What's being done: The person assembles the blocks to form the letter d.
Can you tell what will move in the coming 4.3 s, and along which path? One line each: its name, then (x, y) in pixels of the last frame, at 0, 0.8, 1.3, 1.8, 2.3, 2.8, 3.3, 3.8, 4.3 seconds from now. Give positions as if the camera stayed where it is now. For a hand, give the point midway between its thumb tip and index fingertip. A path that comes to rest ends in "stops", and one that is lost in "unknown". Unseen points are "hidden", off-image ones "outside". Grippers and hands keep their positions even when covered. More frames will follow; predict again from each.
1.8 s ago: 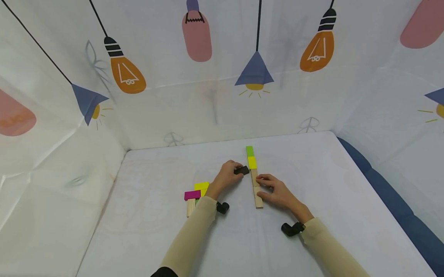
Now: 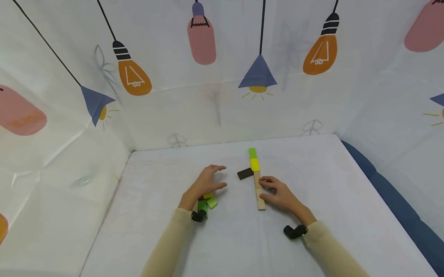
long yellow block: (204, 186) (204, 186) (202, 183) (202, 183) (207, 181) (219, 178) (225, 177) (230, 177) (232, 180)
left hand: (226, 177) (206, 184) (205, 184) (204, 185) (209, 183) (220, 179) (228, 179) (233, 179) (234, 181)

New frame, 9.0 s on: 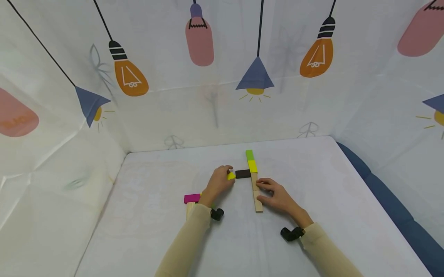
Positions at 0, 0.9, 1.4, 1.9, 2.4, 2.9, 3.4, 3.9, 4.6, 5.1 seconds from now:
magenta rectangular block: (192, 199) (192, 199) (192, 199) (192, 199) (192, 198) (191, 198) (192, 191) (207, 186) (216, 188) (217, 190)
left hand: (234, 176) (198, 190) (190, 198) (187, 200) (189, 200) (188, 201) (189, 196) (204, 191) (214, 192) (215, 190)

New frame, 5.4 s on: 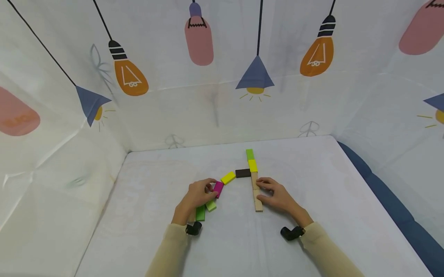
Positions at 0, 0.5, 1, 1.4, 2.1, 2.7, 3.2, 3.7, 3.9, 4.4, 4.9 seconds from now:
plain wooden block: (192, 216) (192, 216) (192, 216) (192, 212) (186, 207) (184, 203) (204, 201) (227, 208) (224, 206) (208, 203) (212, 206)
long green block: (201, 213) (201, 213) (201, 213) (201, 213) (201, 213) (201, 213) (201, 213) (201, 213) (192, 213) (187, 212) (184, 212)
left hand: (218, 190) (217, 191) (206, 199) (198, 208) (188, 208) (185, 204) (205, 202) (229, 210) (225, 209) (209, 205) (212, 209)

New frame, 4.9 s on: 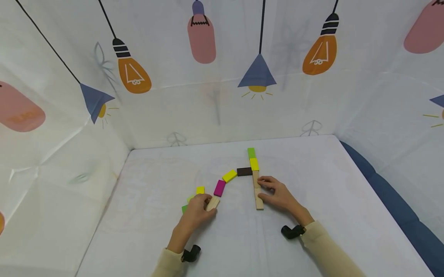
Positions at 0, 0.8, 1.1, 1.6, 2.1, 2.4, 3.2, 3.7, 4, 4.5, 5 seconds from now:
long green block: (185, 209) (185, 209) (185, 209) (186, 211) (187, 213) (185, 216) (185, 217) (194, 217) (200, 214) (206, 213) (209, 212)
left hand: (213, 207) (217, 207) (218, 206) (208, 205) (191, 213) (189, 215) (188, 222) (195, 222) (201, 219) (207, 218) (211, 216)

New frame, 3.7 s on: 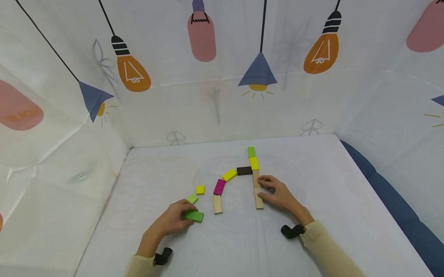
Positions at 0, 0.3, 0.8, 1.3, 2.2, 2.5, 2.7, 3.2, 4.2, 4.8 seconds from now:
long green block: (194, 216) (200, 214) (206, 212) (209, 212) (232, 209) (238, 212) stops
left hand: (195, 221) (201, 219) (207, 217) (211, 216) (233, 214) (240, 217) (241, 218) (240, 218) (225, 201) (206, 193)

